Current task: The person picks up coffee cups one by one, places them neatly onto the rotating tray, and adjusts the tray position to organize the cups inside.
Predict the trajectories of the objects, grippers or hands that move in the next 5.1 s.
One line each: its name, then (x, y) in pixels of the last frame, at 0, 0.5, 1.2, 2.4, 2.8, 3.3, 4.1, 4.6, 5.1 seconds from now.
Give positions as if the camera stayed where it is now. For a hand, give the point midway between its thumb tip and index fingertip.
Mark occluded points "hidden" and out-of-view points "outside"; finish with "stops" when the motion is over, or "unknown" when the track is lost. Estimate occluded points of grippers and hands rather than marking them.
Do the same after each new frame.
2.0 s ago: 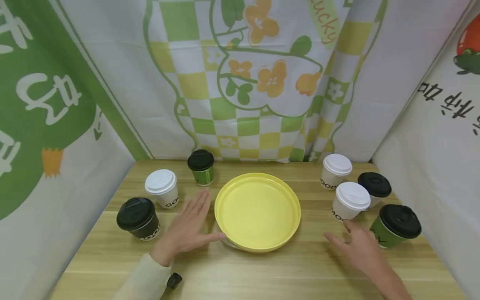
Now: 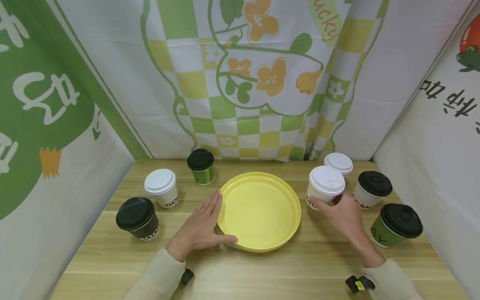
white cup with white lid: (324, 187) (289, 186) (244, 199) (232, 207) (232, 208) (232, 208) (230, 201) (231, 195) (231, 193)
right hand: (311, 190) (277, 190) (234, 202) (226, 212) (254, 207) (307, 213) (368, 249) (389, 235) (375, 225)

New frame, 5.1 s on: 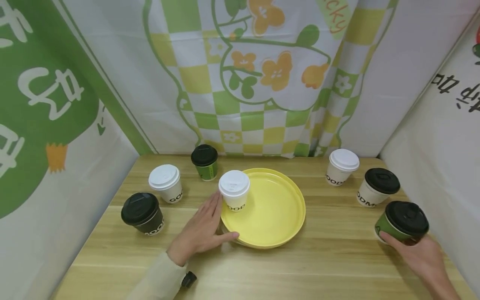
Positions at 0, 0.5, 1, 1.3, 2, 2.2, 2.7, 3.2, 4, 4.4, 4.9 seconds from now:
white cup with white lid: (235, 190) (236, 188) (239, 182) (240, 181) (240, 178) (240, 178) (240, 178) (240, 178) (240, 178) (240, 178) (249, 174)
green cup with black lid: (401, 223) (392, 219) (348, 201) (310, 195) (247, 203) (241, 205) (237, 207) (237, 207) (237, 206) (237, 204) (234, 198)
right hand: (382, 224) (372, 220) (329, 205) (294, 202) (235, 209) (231, 210) (227, 212) (227, 212) (263, 199) (299, 197) (344, 209)

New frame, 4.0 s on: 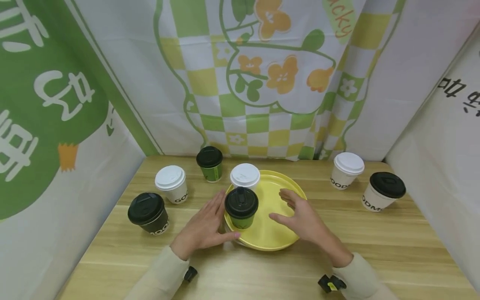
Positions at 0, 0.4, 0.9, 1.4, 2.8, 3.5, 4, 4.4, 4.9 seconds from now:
white cup with white lid: (245, 179) (245, 179) (253, 176) (260, 176) (265, 175) stops
green cup with black lid: (241, 208) (241, 206) (239, 199) (240, 192) (241, 187) stops
white cup with black lid: (383, 192) (383, 192) (383, 192) (383, 192) (375, 189) (340, 188) (313, 194) (291, 202) (265, 209)
left hand: (227, 211) (227, 208) (220, 203) (222, 208) unknown
right hand: (268, 201) (303, 199) (349, 212) (376, 205) (358, 194) (325, 193) (299, 198) (278, 207) (254, 214)

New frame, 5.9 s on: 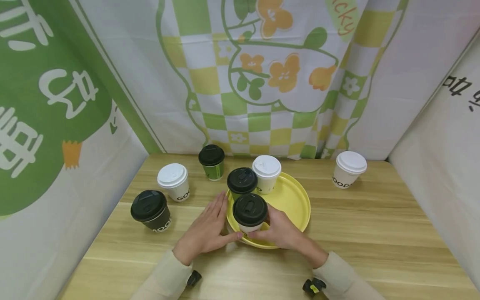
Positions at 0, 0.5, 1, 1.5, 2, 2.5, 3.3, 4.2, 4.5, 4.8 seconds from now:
white cup with white lid: (267, 173) (267, 173) (267, 173) (267, 173) (268, 174) (275, 175) hidden (289, 182) stops
green cup with black lid: (242, 184) (242, 184) (242, 184) (242, 184) (243, 182) (247, 178) hidden (261, 174) stops
white cup with black lid: (251, 215) (249, 214) (248, 214) (248, 214) (247, 213) (243, 208) hidden (240, 190) stops
white cup with white lid: (349, 170) (349, 170) (349, 170) (349, 170) (349, 170) (349, 170) (349, 170) (346, 179) (342, 185) (324, 193)
right hand: (241, 217) (239, 215) (250, 215) (301, 198) (340, 191) (345, 180) (336, 171) (336, 179) (332, 187) (315, 194)

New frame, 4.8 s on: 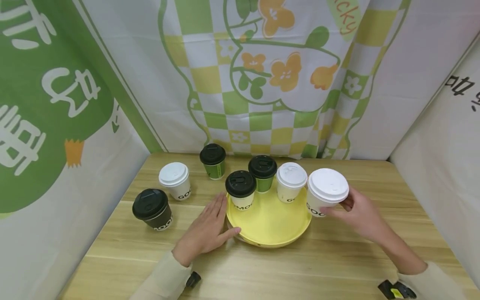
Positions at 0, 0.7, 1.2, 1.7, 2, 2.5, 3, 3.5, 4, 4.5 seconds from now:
white cup with white lid: (325, 193) (271, 212) (255, 217) (253, 216) (254, 215) (254, 216) (253, 215) stops
right hand: (316, 193) (264, 214) (250, 217) (248, 217) (248, 216) (251, 217) (292, 210) (300, 197) unknown

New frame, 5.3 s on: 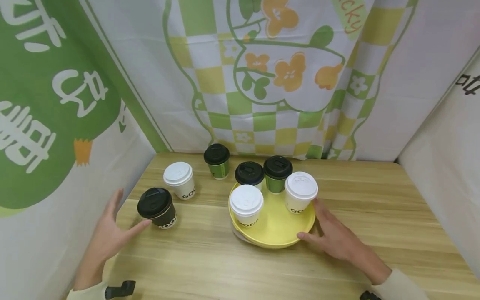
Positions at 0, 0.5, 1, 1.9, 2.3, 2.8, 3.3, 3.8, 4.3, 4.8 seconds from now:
white cup with white lid: (300, 193) (300, 193) (300, 194) (298, 210) (296, 212) (294, 215) (288, 218) stops
green cup with black lid: (277, 173) (278, 174) (279, 174) (294, 180) (296, 181) (299, 184) (302, 190) stops
white cup with black lid: (250, 177) (250, 176) (251, 175) (267, 173) (269, 174) (272, 173) (278, 173) stops
white cup with white lid: (247, 205) (246, 204) (246, 203) (245, 189) (246, 186) (248, 183) (252, 179) (252, 175) stops
black cup with black lid: (158, 208) (159, 209) (158, 208) (159, 209) (177, 204) (208, 203) (232, 201) (246, 201) (253, 204) (256, 203)
left hand: (131, 201) (147, 210) (158, 206) (158, 207) (175, 205) (205, 205) (229, 201) (242, 202) (249, 205) (251, 202)
right hand: (297, 210) (306, 196) (299, 196) (310, 194) (302, 189) (301, 195) (303, 197) (297, 196) stops

